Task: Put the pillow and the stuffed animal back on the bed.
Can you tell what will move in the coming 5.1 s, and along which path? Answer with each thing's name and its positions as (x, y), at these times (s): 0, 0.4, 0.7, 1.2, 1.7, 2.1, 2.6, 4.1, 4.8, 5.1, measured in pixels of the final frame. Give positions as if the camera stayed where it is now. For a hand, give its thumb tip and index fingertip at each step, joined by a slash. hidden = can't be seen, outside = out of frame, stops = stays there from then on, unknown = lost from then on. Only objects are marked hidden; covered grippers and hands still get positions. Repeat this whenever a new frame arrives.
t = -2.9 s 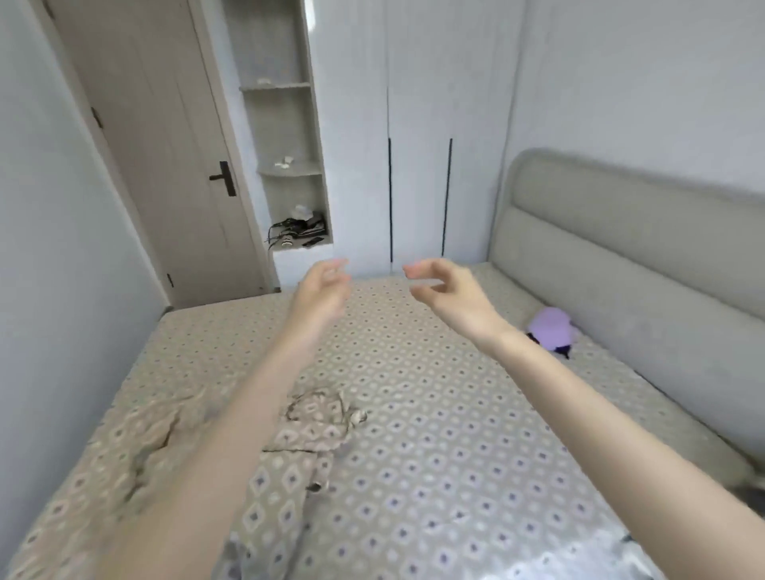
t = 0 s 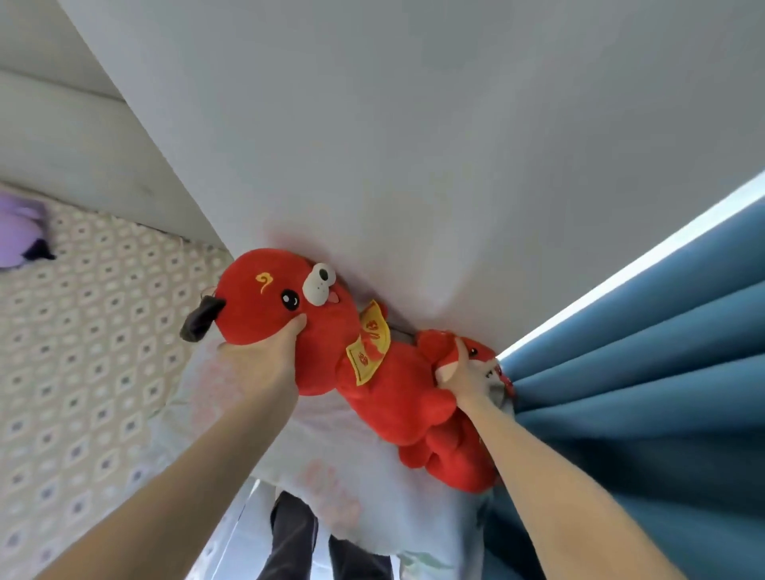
large red plush dog: (329, 341) (317, 345) (233, 344) outside outside outside outside stops
small red plush deer with yellow scarf: (464, 419) (462, 419) (423, 391) (250, 345) (14, 403) outside outside stops
pale blue floral pillow: (347, 466) (347, 466) (347, 466) (347, 466) (347, 466) (347, 466) (347, 466) (347, 466) (324, 303) (132, 273)
left hand: (302, 309)/(245, 328) (287, 304)/(244, 323) (173, 298)/(131, 325) outside outside outside outside (181, 404)/(176, 411) (170, 158)/(123, 176) outside
right hand: (448, 380)/(459, 354) (431, 392)/(446, 339) (375, 384)/(391, 323) (105, 378)/(102, 295) outside outside outside (288, 414)/(284, 398) (291, 271)/(312, 261) outside

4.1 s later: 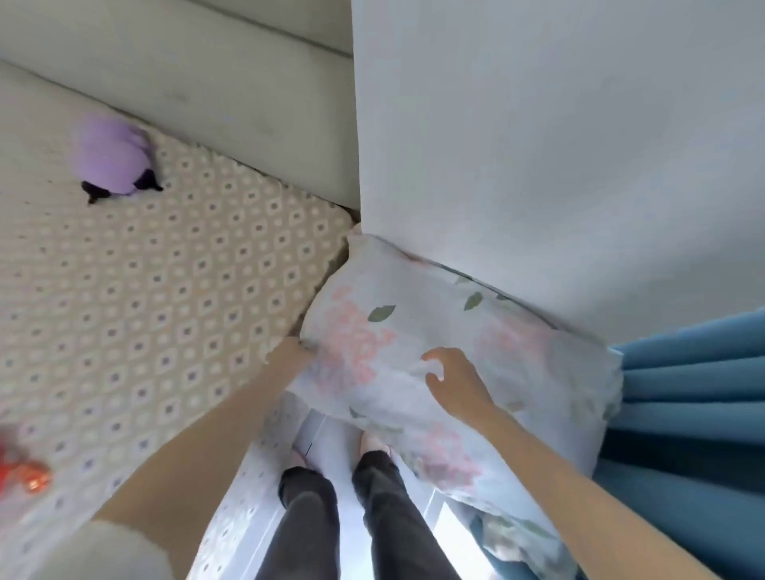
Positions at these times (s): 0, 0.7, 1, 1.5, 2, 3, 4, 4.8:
pale blue floral pillow: (454, 383) (498, 269) (319, 214) (104, 304) (104, 304) (127, 304) (152, 308) (142, 304)
left hand: (314, 346)/(303, 352) (512, 91)/(485, 106) outside outside outside (42, 308)/(22, 294) (136, 269)/(125, 257) (13, 314)/outside
right hand: (431, 371)/(422, 355) (545, 231)/(553, 222) (256, 72)/(253, 67) outside/(8, 296) (11, 264)/(6, 258) (109, 271)/(101, 258) (179, 244)/(173, 227) (95, 279)/(96, 249)

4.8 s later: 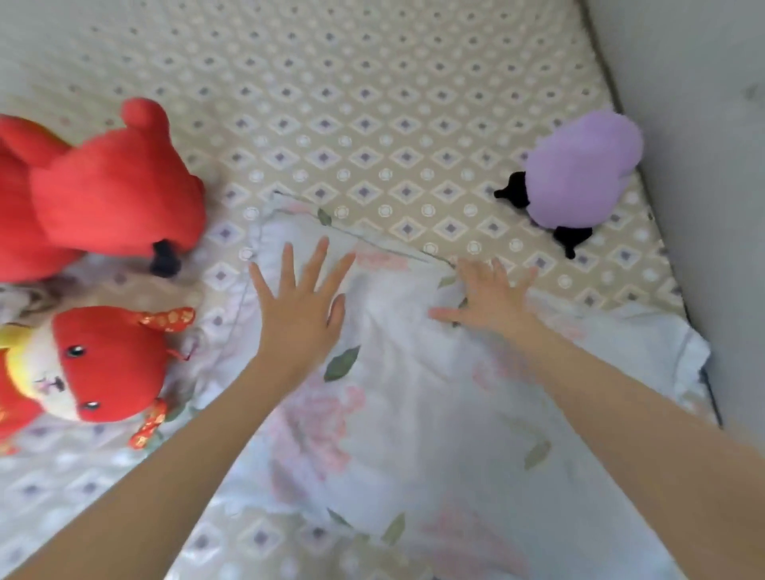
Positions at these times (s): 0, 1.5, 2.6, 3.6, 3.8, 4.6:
pale blue floral pillow: (436, 407) (431, 517) outside outside outside outside

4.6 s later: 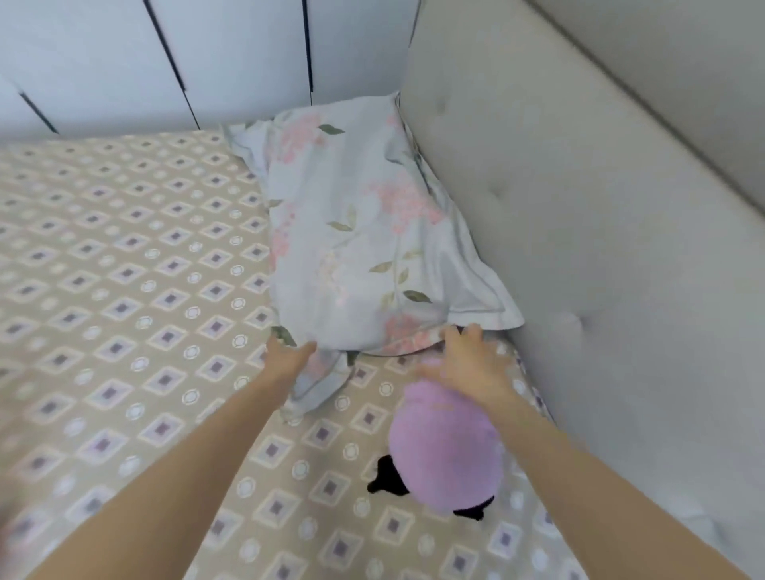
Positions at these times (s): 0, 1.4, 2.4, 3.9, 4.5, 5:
purple plush toy with black ears: (446, 446) (446, 446) (445, 448) (133, 556) stops
left hand: (315, 341)/(281, 334) (333, 339)/(333, 305) (230, 468)/(237, 436) outside outside unknown
right hand: (413, 366)/(443, 334) (438, 313)/(456, 293) (430, 433)/(492, 398) (124, 541)/(173, 457) outside outside

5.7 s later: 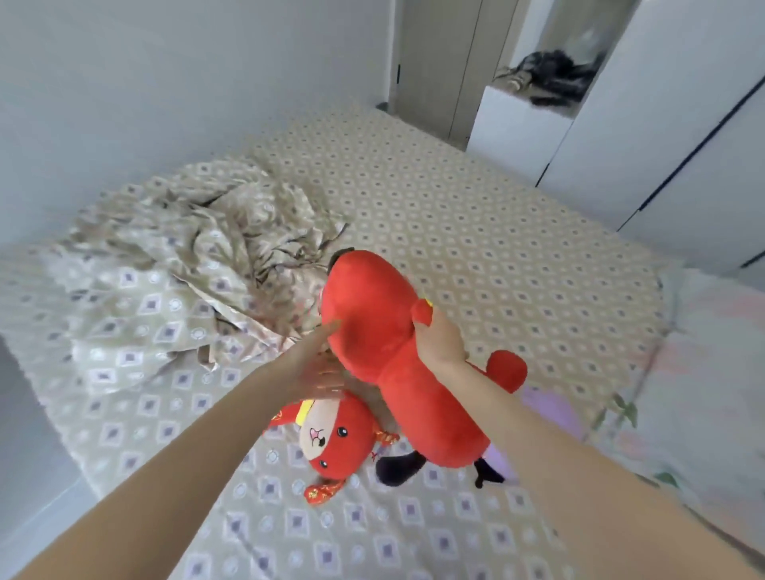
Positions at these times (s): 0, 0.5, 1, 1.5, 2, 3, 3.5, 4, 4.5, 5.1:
large red plush dog: (400, 353) (589, 279) (682, 308) (703, 466) (712, 565) outside outside outside outside outside
left hand: (346, 326)/(342, 349) (578, 145)/(488, 208) (655, 153)/(578, 138) outside outside outside outside outside outside (387, 384)/(398, 375)
right hand: (424, 315)/(424, 310) (648, 289)/(650, 277) (620, 414)/(662, 394) outside outside outside outside outside outside (521, 427)/(507, 405)

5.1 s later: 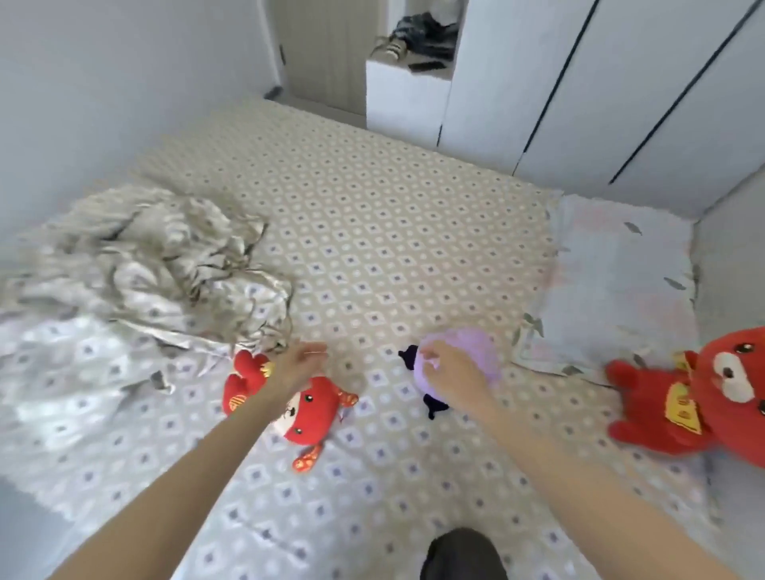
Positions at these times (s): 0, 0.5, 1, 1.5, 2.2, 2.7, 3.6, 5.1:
small red plush deer with yellow scarf: (293, 404) (293, 404) (285, 407) (372, 356) (509, 302) (639, 384) stops
left hand: (318, 359)/(327, 349) (260, 435)/(265, 425) (257, 418)/(257, 395) (368, 380)/(350, 301) (531, 325)/(535, 289) (579, 303)/(580, 292) (583, 312)/(586, 311) (416, 365)/(424, 355)
right hand: (429, 360)/(418, 348) (329, 405)/(325, 408) (317, 387)/(314, 392) (402, 268)/(400, 279) (576, 278)/(604, 238) (646, 366)/(711, 351) (661, 383)/(692, 373) (470, 370)/(472, 371)

